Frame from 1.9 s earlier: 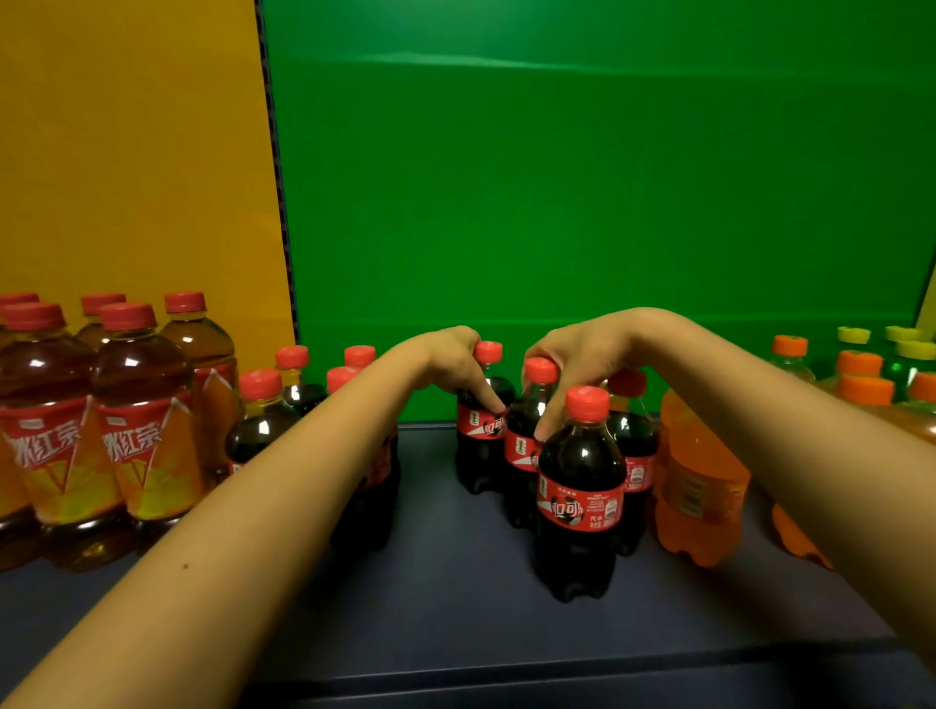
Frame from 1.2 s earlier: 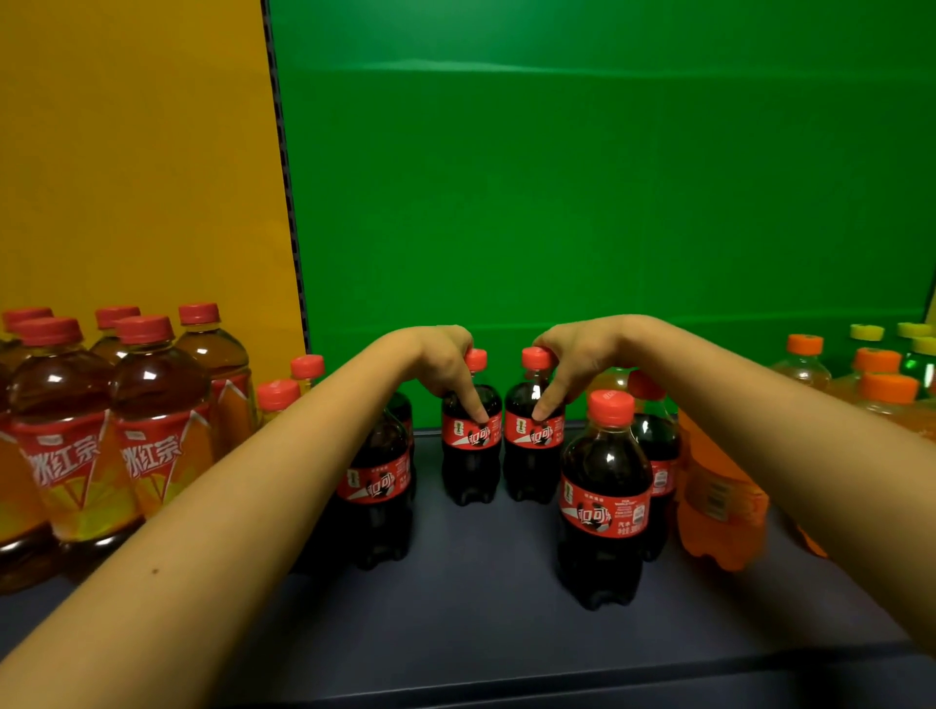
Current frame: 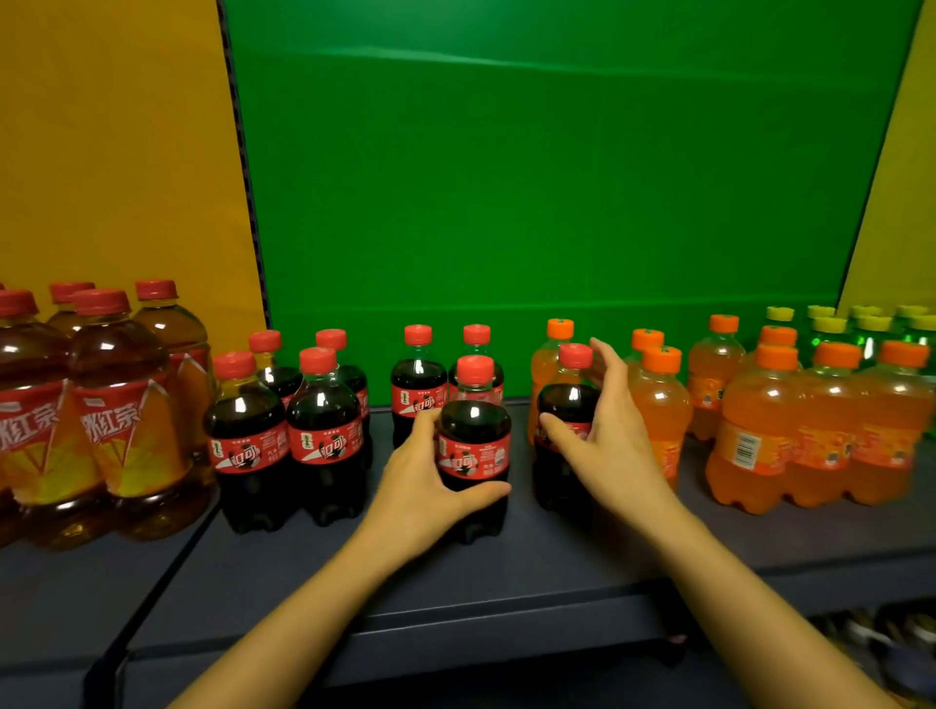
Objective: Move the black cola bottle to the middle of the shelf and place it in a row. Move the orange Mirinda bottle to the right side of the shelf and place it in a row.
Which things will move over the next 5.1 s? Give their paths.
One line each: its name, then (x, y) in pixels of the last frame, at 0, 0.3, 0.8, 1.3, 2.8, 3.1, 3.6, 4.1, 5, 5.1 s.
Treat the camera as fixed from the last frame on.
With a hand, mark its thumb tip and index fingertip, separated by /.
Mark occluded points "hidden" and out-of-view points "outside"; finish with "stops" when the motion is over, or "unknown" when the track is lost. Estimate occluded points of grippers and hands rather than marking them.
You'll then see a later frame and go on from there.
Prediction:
small cola bottle with red cap: (418, 389) (418, 389) (418, 389) (418, 389) (392, 386) (406, 376) stops
small cola bottle with red cap: (486, 380) (486, 380) (486, 380) (486, 380) (456, 377) (460, 384) stops
small cola bottle with red cap: (474, 450) (434, 435) (420, 429) (416, 430) stops
small cola bottle with red cap: (567, 428) (557, 428) (497, 424) (487, 425) (479, 425) stops
small cola bottle with red cap: (348, 383) (348, 383) (348, 383) (348, 383) (321, 379) (353, 370) stops
orange Mirinda bottle: (551, 373) (551, 373) (551, 373) (551, 373) (551, 373) (551, 373) (551, 373) (560, 388) stops
orange Mirinda bottle: (638, 383) (638, 383) (638, 383) (638, 383) (638, 383) (638, 383) (638, 383) (642, 359) (596, 363) (596, 363)
left hand: (509, 488)/(472, 410) (467, 469)/(428, 400) (454, 459)/(406, 395) (425, 481)/(386, 414) (309, 448)/(270, 384) (271, 398)/(246, 356) (578, 369)/(565, 332) (589, 371)/(543, 339) (577, 374)/(540, 341) (579, 375)/(538, 342)
right hand: (539, 417)/(581, 336) (517, 458)/(575, 376) (480, 467)/(508, 402) (467, 467)/(504, 396) (437, 451)/(475, 374) (492, 401)/(507, 354) (663, 304)/(639, 284) (663, 392)/(629, 363) (629, 377)/(602, 345) (629, 375)/(599, 338)

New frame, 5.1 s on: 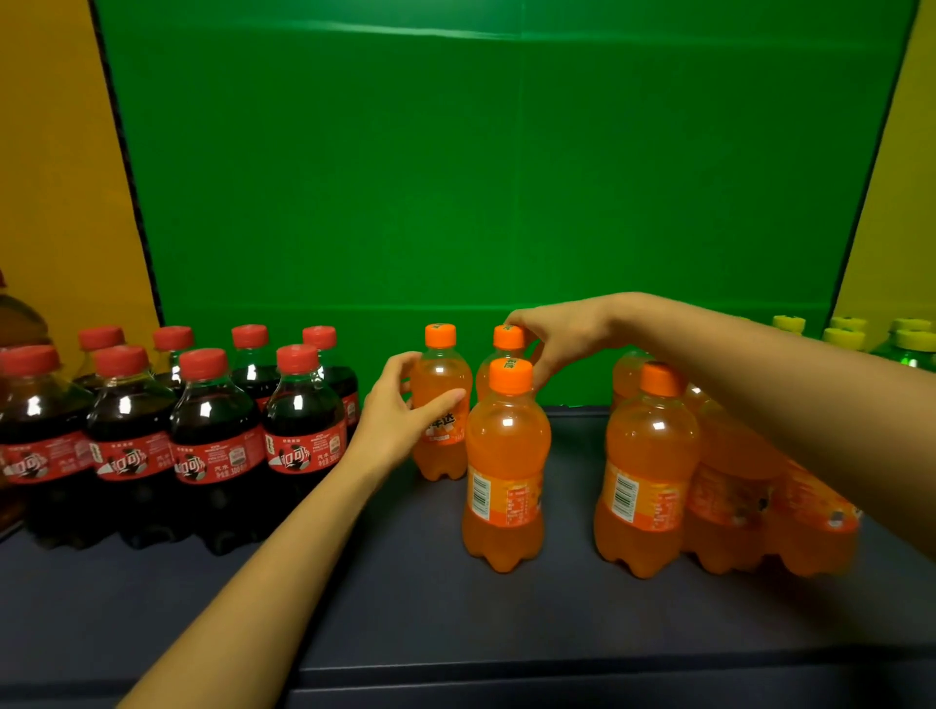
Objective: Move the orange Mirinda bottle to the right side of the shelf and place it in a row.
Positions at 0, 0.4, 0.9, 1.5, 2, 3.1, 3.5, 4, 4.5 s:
orange Mirinda bottle: (440, 405) (445, 377) stops
orange Mirinda bottle: (506, 466) (508, 465) (473, 458) (433, 456) (426, 448) (442, 435) stops
orange Mirinda bottle: (646, 471) (646, 471) (640, 477) (553, 461) (522, 447) (537, 431) stops
orange Mirinda bottle: (627, 382) (627, 382) (627, 382) (627, 382) (627, 382) (627, 382) (627, 382) (638, 396) (600, 401)
left hand: (461, 390)/(426, 348) (504, 468)/(497, 397) (516, 517)/(461, 424) (470, 517)/(426, 433) (455, 505)/(413, 427) (603, 445)/(604, 414) (653, 358)/(610, 322) (651, 373)/(640, 342) (617, 371)/(600, 333)
right hand: (518, 392)/(499, 346) (581, 339)/(588, 341) (604, 440)/(591, 350) (539, 520)/(544, 417) (493, 494)/(536, 430) (672, 331)/(655, 318) (718, 343)/(680, 329) (708, 396)/(666, 368) (687, 380)/(669, 350)

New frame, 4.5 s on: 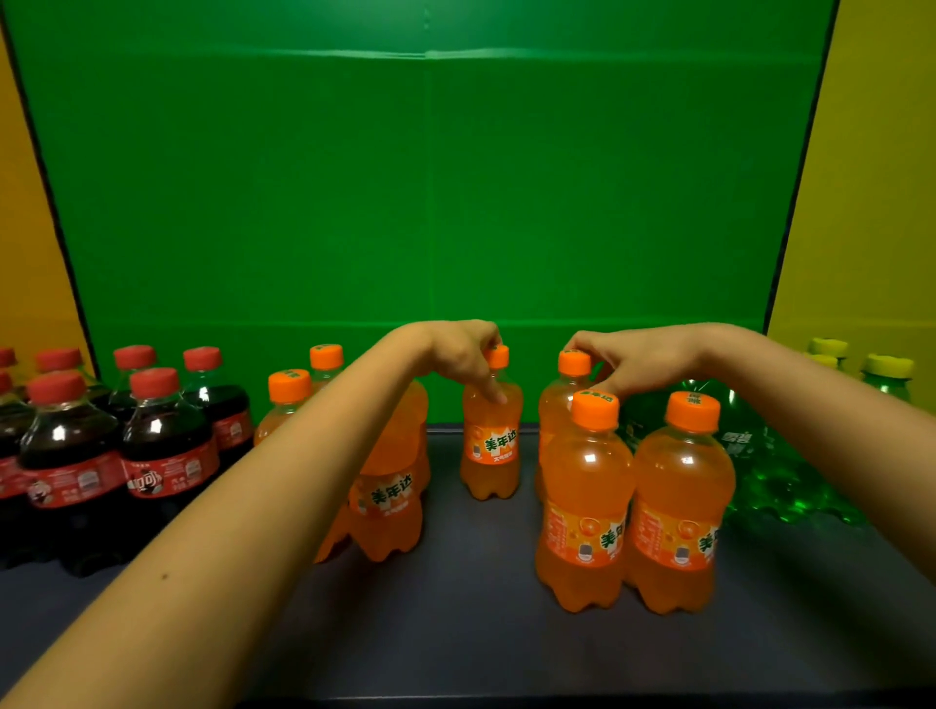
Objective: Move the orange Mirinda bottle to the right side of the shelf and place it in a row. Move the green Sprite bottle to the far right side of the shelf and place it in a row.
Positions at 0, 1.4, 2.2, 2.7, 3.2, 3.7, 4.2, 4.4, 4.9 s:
orange Mirinda bottle: (325, 380) (325, 380) (325, 380) (325, 380) (325, 380) (325, 380) (342, 396) stops
orange Mirinda bottle: (414, 424) (414, 424) (414, 424) (414, 424) (414, 424) (414, 424) (416, 394) stops
orange Mirinda bottle: (288, 427) (288, 427) (288, 427) (288, 427) (298, 469) (303, 465) (317, 462) stops
orange Mirinda bottle: (491, 424) (466, 406) (466, 406) (466, 406) (466, 406) (466, 406) (455, 398) (452, 396) (460, 390)
orange Mirinda bottle: (563, 417) (533, 415) (533, 415) (533, 415) (533, 415) (533, 415) (518, 399) (518, 397) (528, 392)
orange Mirinda bottle: (586, 501) (586, 501) (507, 478) (486, 462) (484, 462) (484, 462) (475, 462) stops
orange Mirinda bottle: (680, 503) (680, 503) (593, 479) (563, 463) (560, 462) (560, 462) (553, 462) stops
left hand: (506, 394)/(501, 353) (605, 503)/(549, 414) (542, 549)/(497, 460) (519, 521)/(478, 434) (379, 513)/(271, 436) (356, 532)/(325, 421) (364, 522)/(350, 433) (364, 521)/(353, 431) (312, 462)/(267, 391)
right hand: (573, 404)/(561, 372) (664, 393)/(641, 349) (567, 532)/(586, 455) (536, 513)/(557, 443) (533, 502)/(570, 410) (523, 528)/(543, 419) (510, 522)/(535, 418) (507, 517)/(533, 419) (558, 486)/(578, 406)

